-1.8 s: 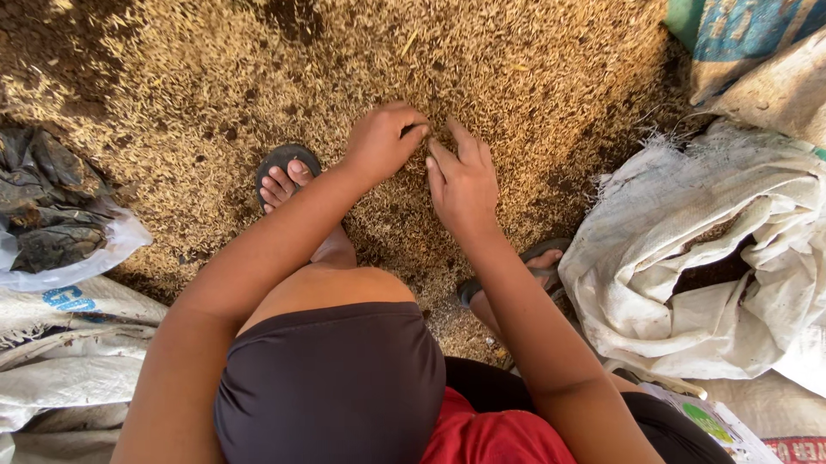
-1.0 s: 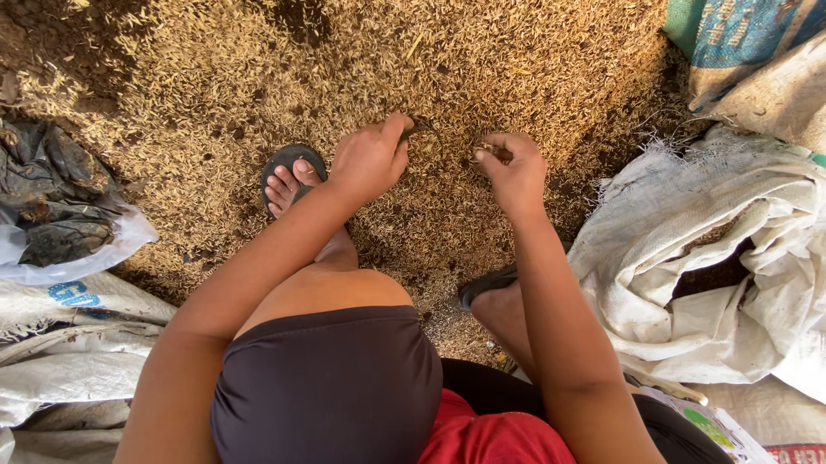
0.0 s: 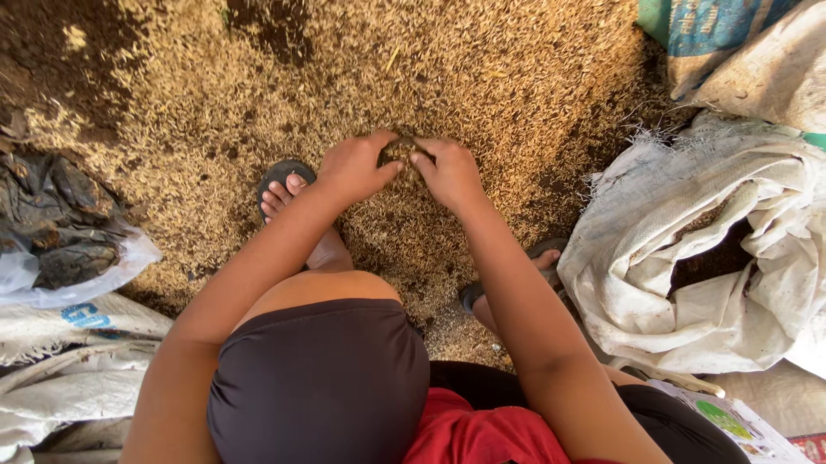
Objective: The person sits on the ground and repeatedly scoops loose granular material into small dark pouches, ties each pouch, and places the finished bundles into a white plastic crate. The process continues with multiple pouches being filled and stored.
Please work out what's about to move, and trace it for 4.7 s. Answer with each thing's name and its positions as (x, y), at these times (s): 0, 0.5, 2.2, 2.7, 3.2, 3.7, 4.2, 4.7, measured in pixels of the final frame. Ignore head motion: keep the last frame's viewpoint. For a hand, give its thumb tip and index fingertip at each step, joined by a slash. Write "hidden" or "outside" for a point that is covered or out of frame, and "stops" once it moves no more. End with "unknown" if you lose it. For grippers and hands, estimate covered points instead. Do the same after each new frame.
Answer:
small dark plastic pouch: (400, 153) (403, 153) outside outside outside hidden hidden hidden
right hand: (414, 159)/(413, 146) (411, 150)/(411, 146) outside outside outside outside (730, 352)/(742, 346) (710, 399)/(730, 391)

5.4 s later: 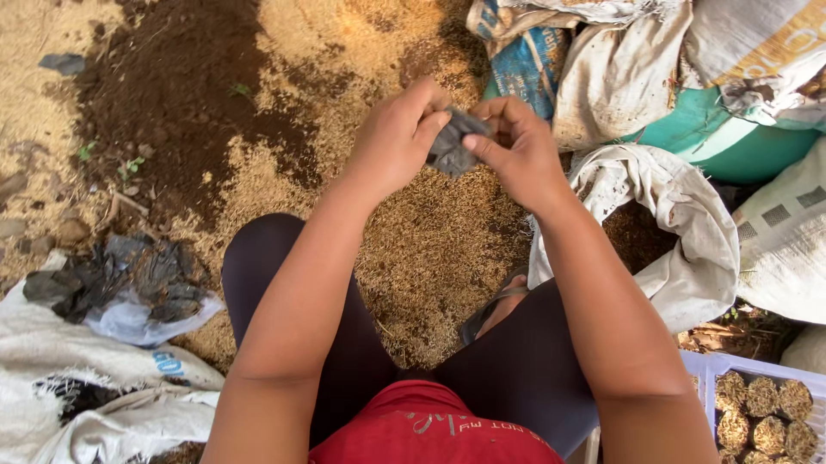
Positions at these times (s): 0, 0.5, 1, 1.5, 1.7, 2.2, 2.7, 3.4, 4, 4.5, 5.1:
small dark plastic pouch: (456, 140) (496, 114) (494, 148) (516, 140) (510, 135) (512, 126) (489, 140) (491, 139) (474, 157) (479, 149) (492, 136)
left hand: (450, 113)/(443, 105) (485, 147)/(464, 127) (469, 158)/(470, 157) (484, 154)/(468, 145) (478, 146)/(471, 147) (484, 141)/(468, 123) (460, 146)/(462, 129) (460, 142)/(458, 133) (451, 123)/(451, 133) (451, 136)/(464, 120) (460, 143)/(453, 128)
right hand: (465, 141)/(476, 119) (511, 126)/(525, 127) (506, 151)/(505, 145) (546, 126)/(551, 135) (528, 137)/(529, 134) (517, 135)/(531, 144) (491, 168)/(492, 135) (489, 151)/(493, 164) (478, 193)/(483, 202) (485, 156)/(488, 164) (485, 154)/(495, 181)

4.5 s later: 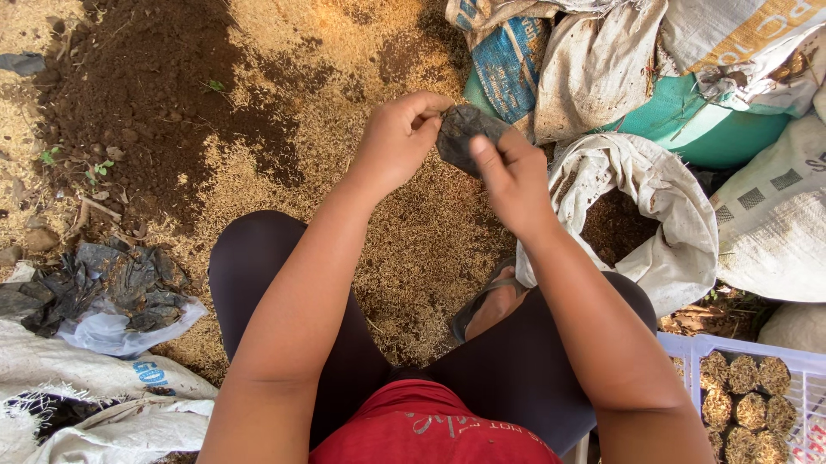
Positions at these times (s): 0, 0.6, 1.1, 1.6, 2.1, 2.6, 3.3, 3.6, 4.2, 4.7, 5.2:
small dark plastic pouch: (469, 137) (483, 123) (476, 127) (410, 174) (364, 198) (375, 207) (380, 215) (376, 214) (370, 205) (367, 206) (377, 210)
left hand: (440, 122)/(453, 106) (450, 130)/(443, 114) (448, 115)/(445, 120) unknown
right hand: (475, 144)/(478, 151) (476, 141)/(485, 169) (468, 147)/(473, 152) (413, 193)/(414, 181) (430, 168)/(434, 167) (445, 192)/(471, 184) (373, 200)/(375, 203) (385, 208)/(379, 205) (411, 180)/(411, 162) (411, 196)/(417, 181) (387, 188)/(382, 192)

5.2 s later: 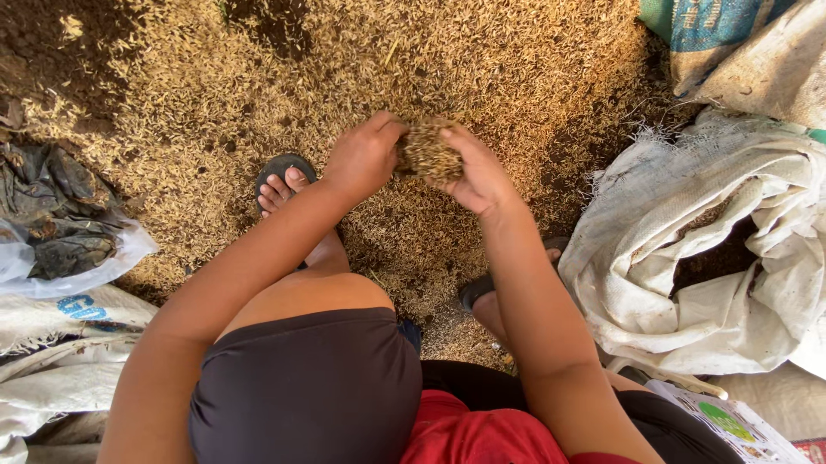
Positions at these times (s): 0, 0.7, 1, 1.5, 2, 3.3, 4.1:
left hand: (388, 145)/(402, 132) (385, 152)/(401, 125) (387, 144)/(389, 119) (393, 135)/(392, 135) (403, 139)/(403, 126) stops
right hand: (444, 132)/(431, 122) (417, 169)/(396, 151) (413, 159)/(424, 144) (409, 157)/(406, 140) (413, 160)/(434, 138) (471, 125)/(472, 112) (416, 165)/(412, 148)

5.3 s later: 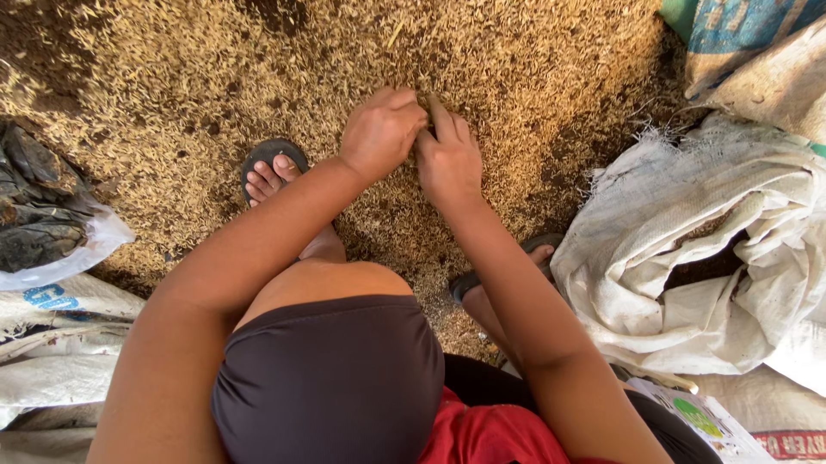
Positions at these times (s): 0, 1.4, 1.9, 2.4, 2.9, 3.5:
left hand: (421, 120)/(417, 122) (417, 115)/(409, 93) (426, 111)/(426, 117) (415, 123)/(410, 111) (403, 117)/(406, 101) (415, 119)/(407, 101)
right hand: (424, 142)/(424, 131) (418, 153)/(448, 129) (431, 138)/(431, 120) (489, 141)/(487, 122) (428, 144)/(426, 127) (425, 124)/(431, 109)

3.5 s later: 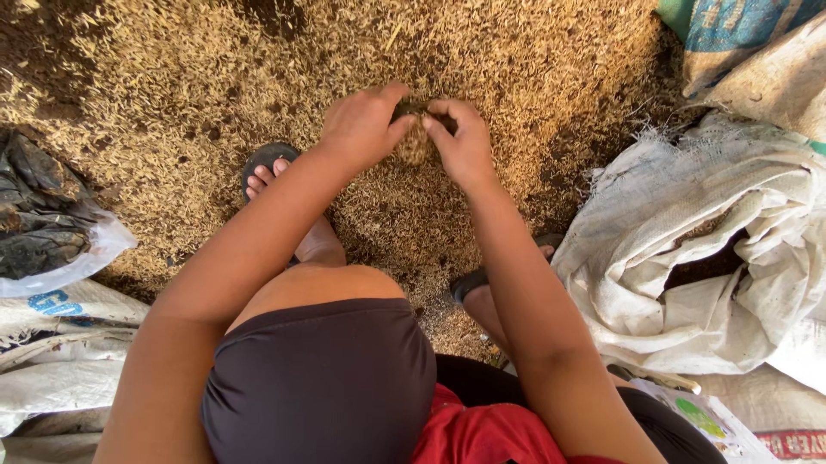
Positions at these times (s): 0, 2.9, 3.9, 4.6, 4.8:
small dark plastic pouch: (416, 129) outside outside hidden hidden
right hand: (422, 125)/(427, 110) outside outside (810, 437)/(809, 430) (733, 330)/(747, 331)

